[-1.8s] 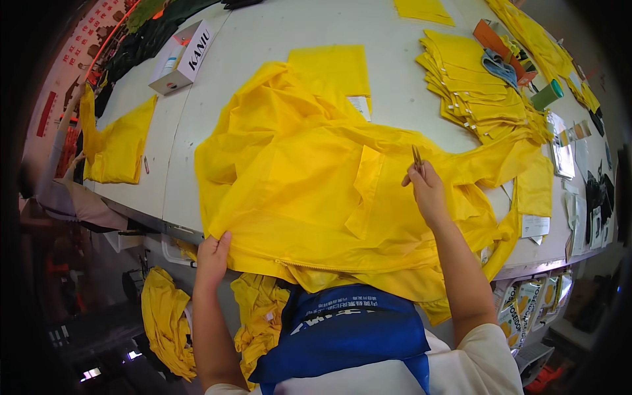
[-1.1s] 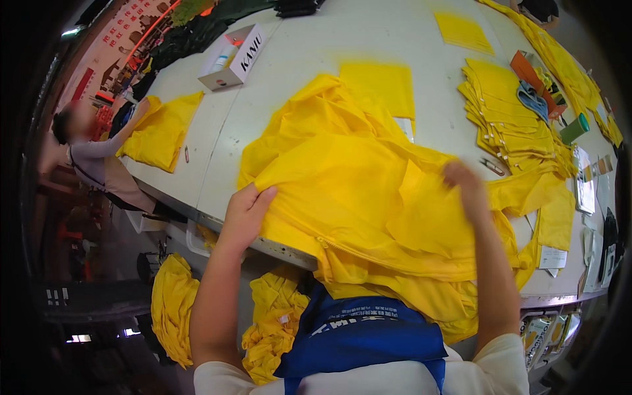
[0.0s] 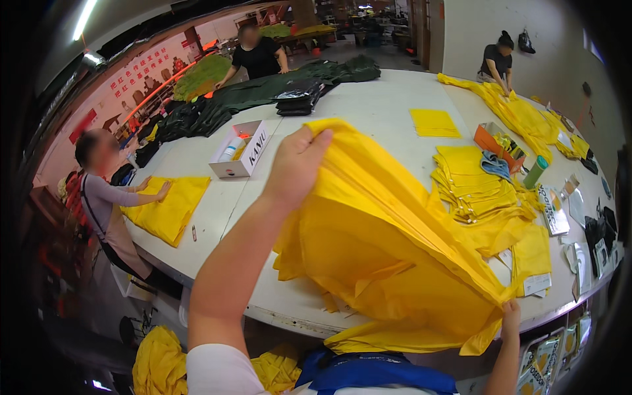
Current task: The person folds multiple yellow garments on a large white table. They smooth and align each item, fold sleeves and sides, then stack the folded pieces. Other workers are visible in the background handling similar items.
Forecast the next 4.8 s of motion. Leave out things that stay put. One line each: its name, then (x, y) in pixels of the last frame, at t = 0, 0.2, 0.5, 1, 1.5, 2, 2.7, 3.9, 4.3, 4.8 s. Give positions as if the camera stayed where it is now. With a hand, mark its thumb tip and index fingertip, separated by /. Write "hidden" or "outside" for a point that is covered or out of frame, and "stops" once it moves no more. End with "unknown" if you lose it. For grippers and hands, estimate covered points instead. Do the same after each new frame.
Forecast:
yellow raincoat: (390, 247) (385, 249) (379, 260) (380, 278) (378, 282) (381, 283) (388, 282) (397, 289) (406, 284) (407, 284)
left hand: (327, 132)/(335, 137) (262, 129)/(273, 138) (220, 184)/(225, 183) (237, 215)/(234, 203) (233, 230)/(221, 219) (404, 335)/(410, 333) (403, 335)/(409, 333) (409, 340)/(409, 333) (419, 327)/(418, 323) (414, 326)/(415, 321)
right hand: (503, 303)/(502, 308) (515, 298)/(516, 305) (480, 316)/(478, 319) (434, 350)/(441, 339) (439, 331)/(441, 324) (435, 342)/(436, 341) (444, 336)/(446, 342) (449, 341)/(448, 344) (449, 336)/(449, 340) (446, 337)/(448, 340)

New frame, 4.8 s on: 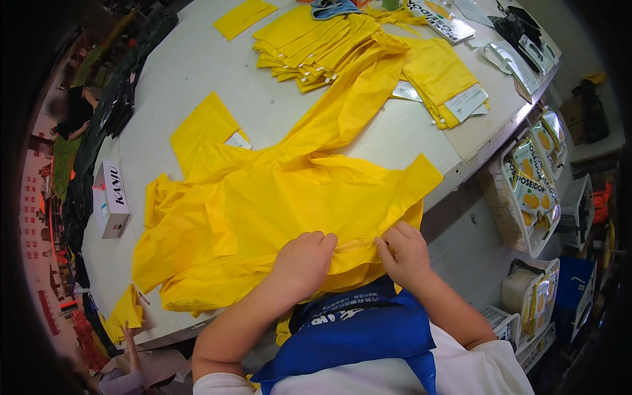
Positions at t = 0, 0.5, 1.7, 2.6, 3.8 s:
left hand: (328, 255)/(324, 250) (364, 246)/(364, 241) (352, 242)/(348, 237) (290, 272)/(293, 264) (373, 226)/(364, 226)
right hand: (380, 242)/(386, 244) (385, 243)/(386, 239) (375, 240)/(376, 227) (377, 238)/(381, 236) (394, 221)/(394, 218)

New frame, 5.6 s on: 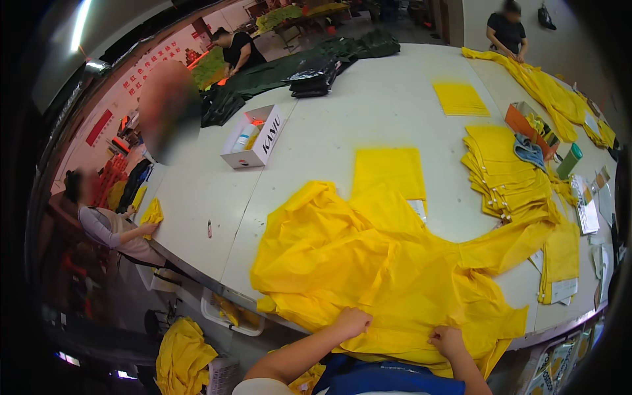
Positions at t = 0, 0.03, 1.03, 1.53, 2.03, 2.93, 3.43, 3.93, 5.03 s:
yellow raincoat: (390, 276) (390, 274) (389, 283) (378, 285) (378, 285) (350, 285) (348, 281) (342, 290) (329, 296)
left hand: (366, 330)/(366, 326) (366, 330)/(366, 325) (308, 319)/(310, 315) (305, 343)/(305, 337) (305, 349)/(303, 342) (306, 293)/(307, 290) (311, 324)/(313, 306) (298, 314)/(306, 304) (301, 354)/(297, 346)
right hand: (428, 341)/(433, 338) (428, 341)/(433, 338) (475, 306)/(479, 302) (361, 338)/(363, 334) (358, 330)/(364, 326) (300, 339)/(286, 327) (330, 322)/(317, 311) (323, 357)/(309, 348) (310, 354)/(309, 347)

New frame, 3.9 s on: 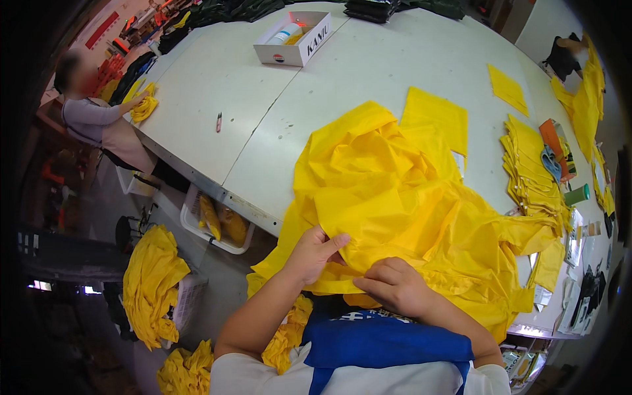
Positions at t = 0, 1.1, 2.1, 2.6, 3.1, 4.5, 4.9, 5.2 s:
yellow raincoat: (410, 217) (403, 220) (408, 219) (436, 172) (490, 185) (430, 162) (454, 164) (445, 158)
left hand: (347, 237)/(352, 225) (350, 290)/(346, 278) (293, 144)/(299, 135) (160, 68)/(172, 64) (249, 16)/(250, 20) (365, 178)/(357, 150) (468, 279)/(468, 264) (464, 267)/(456, 253)
right hand: (369, 294)/(359, 282) (361, 290)/(363, 280) (550, 248)/(548, 241) unknown

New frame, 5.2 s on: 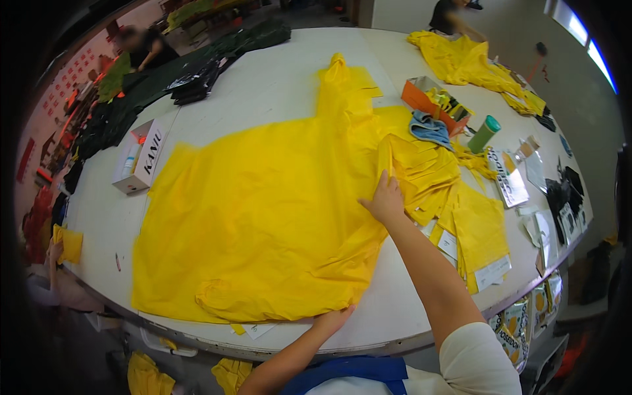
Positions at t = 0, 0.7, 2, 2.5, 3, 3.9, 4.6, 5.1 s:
yellow raincoat: (276, 217) (305, 243) (272, 223) (263, 213) (261, 225) (243, 236) (278, 267) (278, 267)
left hand: (356, 307)/(346, 294) (389, 348)/(396, 346) (156, 163)/(157, 160) (139, 152)/(132, 147) (214, 280)/(202, 259) (170, 314)/(163, 311) unknown
right hand: (374, 200)/(386, 171) (410, 267)/(407, 246) (411, 117)/(414, 118) (431, 118)/(431, 120) (356, 237)/(359, 210) (336, 260)/(345, 239) unknown

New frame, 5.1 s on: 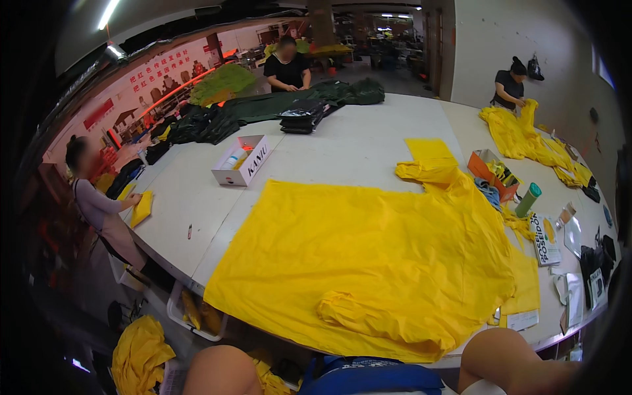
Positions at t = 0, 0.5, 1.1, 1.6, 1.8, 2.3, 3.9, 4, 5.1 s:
yellow raincoat: (365, 262) (365, 262) (402, 272) (371, 275) (366, 272) (348, 266) (366, 274) (362, 275) (355, 270)

